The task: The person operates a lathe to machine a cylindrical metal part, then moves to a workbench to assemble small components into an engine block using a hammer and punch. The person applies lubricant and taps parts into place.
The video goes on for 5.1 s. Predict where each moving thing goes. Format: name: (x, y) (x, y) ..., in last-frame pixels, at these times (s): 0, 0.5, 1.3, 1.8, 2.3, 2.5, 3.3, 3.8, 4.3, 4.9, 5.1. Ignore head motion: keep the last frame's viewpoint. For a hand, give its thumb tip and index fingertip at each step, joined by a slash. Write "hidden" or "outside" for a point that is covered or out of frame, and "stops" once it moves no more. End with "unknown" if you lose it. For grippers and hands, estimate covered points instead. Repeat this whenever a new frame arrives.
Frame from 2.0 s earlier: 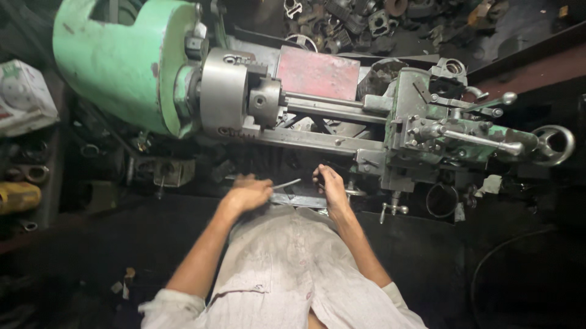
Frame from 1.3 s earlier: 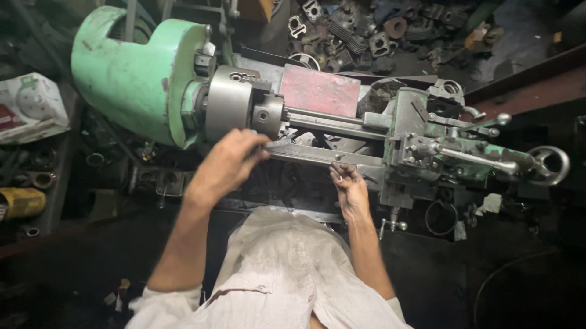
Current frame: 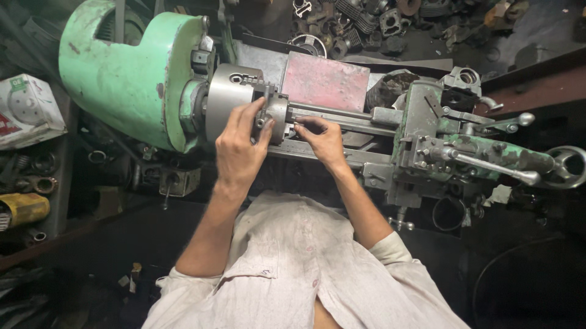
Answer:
steel T-handle chuck key: (263, 110) (258, 115) (276, 107) (263, 124) (267, 118) (266, 119) (269, 122) (288, 153) (303, 178) (321, 180) (329, 179)
left hand: (273, 122)/(263, 98) (252, 139)/(267, 140) (264, 130)/(286, 112) (272, 129)/(263, 113) (271, 125)/(264, 109) (272, 125)/(265, 110) (251, 134)/(268, 115) (211, 165)/(213, 163) (198, 177)/(162, 171) (202, 143)/(199, 143) (209, 126)/(204, 126)
right hand: (296, 128)/(297, 120) (297, 128)/(299, 117) (300, 128)/(301, 119) (286, 116)/(264, 105) (289, 111)/(274, 100) (305, 79)/(292, 78) (269, 124)/(303, 107) (262, 154)/(248, 142) (301, 171)/(294, 173) (327, 175)/(320, 176) (335, 174)/(327, 173)

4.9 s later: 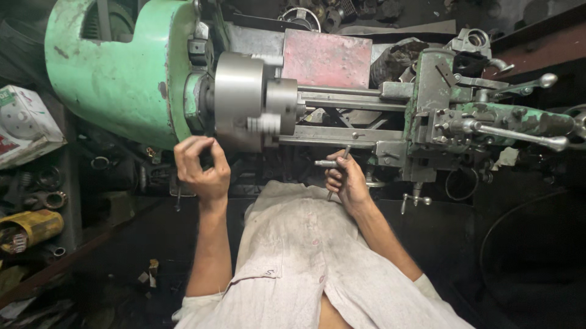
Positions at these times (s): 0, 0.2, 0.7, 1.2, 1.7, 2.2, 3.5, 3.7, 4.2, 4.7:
steel T-handle chuck key: (335, 164) (343, 162) (336, 159) (337, 140) (339, 87) (332, 103) (345, 105) (348, 106) (355, 114) (351, 115)
left hand: (212, 141)/(209, 141) (219, 122)/(214, 124) (219, 84)/(217, 69) (229, 135)/(220, 141) (183, 180)/(180, 173) (206, 180)/(169, 168) (203, 160)/(189, 158) (211, 147)/(209, 145) (214, 99)/(211, 84) (243, 83)/(218, 78)
right hand: (340, 159)/(333, 160) (349, 157)/(340, 157) (341, 155)/(333, 155) (331, 146)/(324, 139) (336, 96)/(334, 80) (325, 111)/(326, 101) (340, 113)/(339, 101) (342, 112)/(342, 101) (349, 119)/(349, 107) (346, 122)/(344, 111)

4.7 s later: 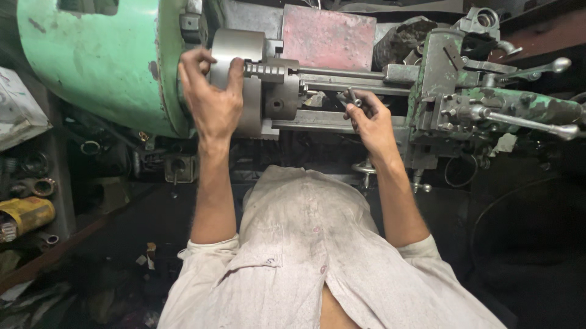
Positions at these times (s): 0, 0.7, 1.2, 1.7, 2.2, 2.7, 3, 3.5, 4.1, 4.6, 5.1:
steel T-handle chuck key: (353, 100) (349, 92) (348, 68) (349, 82) (356, 87) (360, 96) (328, 102) (271, 105) (293, 125) (301, 150) (306, 165)
round steel lathe chuck: (247, 84) (246, 84) (248, 83) (248, 83) (248, 83) (248, 83) (250, 81) (247, 82) (248, 72) (248, 78) (248, 97)
left hand: (240, 64)/(214, 58) (238, 143)/(219, 144) (224, 145)/(218, 148) (200, 159)/(162, 156) (207, 148)/(203, 142) (220, 111)/(213, 101) (226, 72)/(221, 50) (231, 104)/(228, 95) (308, 113)/(318, 100) (313, 134)/(325, 121) (230, 154)/(230, 148)
right hand: (348, 106)/(347, 95) (343, 98)/(342, 88) (341, 75)/(341, 62) (342, 86)/(342, 72) (349, 91)/(349, 79) (352, 100)/(355, 92) (325, 109)/(326, 102) (270, 114)/(268, 94) (276, 147)/(272, 135) (265, 159)/(260, 150) (307, 173)/(305, 162)

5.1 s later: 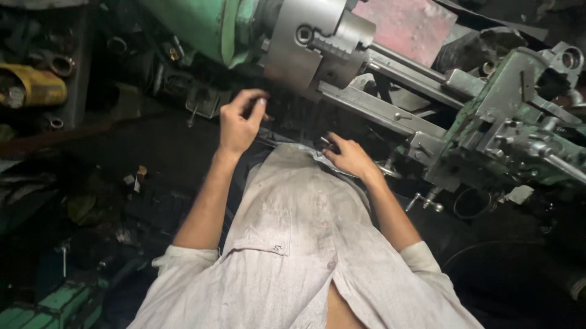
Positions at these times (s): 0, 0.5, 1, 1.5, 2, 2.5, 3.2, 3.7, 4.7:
strip of emery cloth: hidden hidden hidden hidden (291, 127) (313, 138) (326, 127) (320, 127) (385, 84)
left hand: (262, 102)/(264, 96) (261, 113)/(253, 99) (256, 122)/(248, 99) (259, 91)/(258, 92) (280, 146)/(286, 147) (301, 151)/(299, 148) (324, 134)/(318, 120) (320, 134)/(315, 123) (224, 104)/(194, 74)
right hand: (326, 151)/(328, 140) (331, 154)/(337, 143) (324, 157)/(331, 148) (324, 159)/(330, 152) (320, 154)/(318, 148) (320, 134)/(326, 120) (330, 132)/(331, 119) (327, 129)/(324, 123) (381, 89)/(385, 73)

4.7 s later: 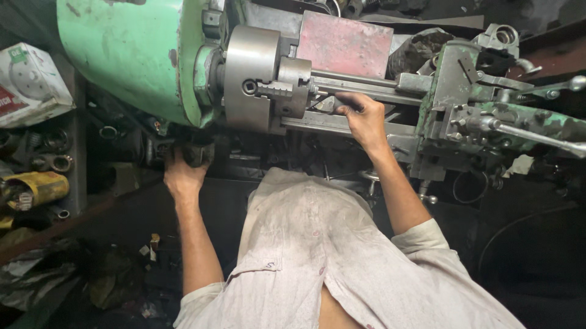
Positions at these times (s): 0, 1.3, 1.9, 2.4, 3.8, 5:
strip of emery cloth: (342, 103) (339, 130) (334, 129) (338, 96) (327, 103) (322, 101)
left hand: (210, 157)/(178, 139) (210, 159)/(182, 133) (209, 157)/(176, 143) (210, 152)/(181, 146) (211, 146)/(180, 146) (211, 144)/(182, 147)
right hand: (340, 108)/(339, 94) (341, 132)/(338, 124) (339, 121)/(338, 110) (331, 100)/(331, 87) (325, 99)/(326, 88) (324, 101)/(324, 88)

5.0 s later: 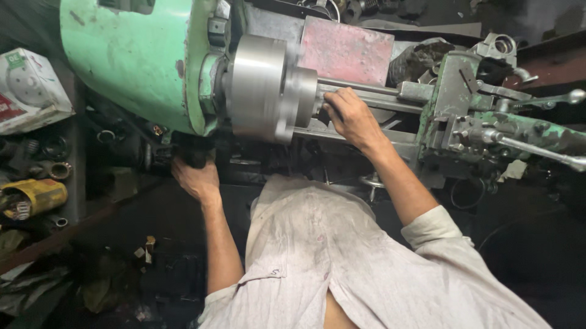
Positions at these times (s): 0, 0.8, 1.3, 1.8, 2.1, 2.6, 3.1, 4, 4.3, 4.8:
strip of emery cloth: (326, 110) (324, 111) (324, 112) (339, 117) (333, 110) (323, 114) (336, 113) (324, 112) (331, 113) (332, 111)
right hand: (327, 109)/(328, 97) (327, 109)/(327, 96) (326, 108)/(327, 96) (341, 115)/(342, 107) (333, 108)/(334, 98) (327, 106)/(327, 97) (336, 108)/(338, 101) (327, 107)/(327, 98) (333, 107)/(333, 98) (333, 108)/(334, 98)

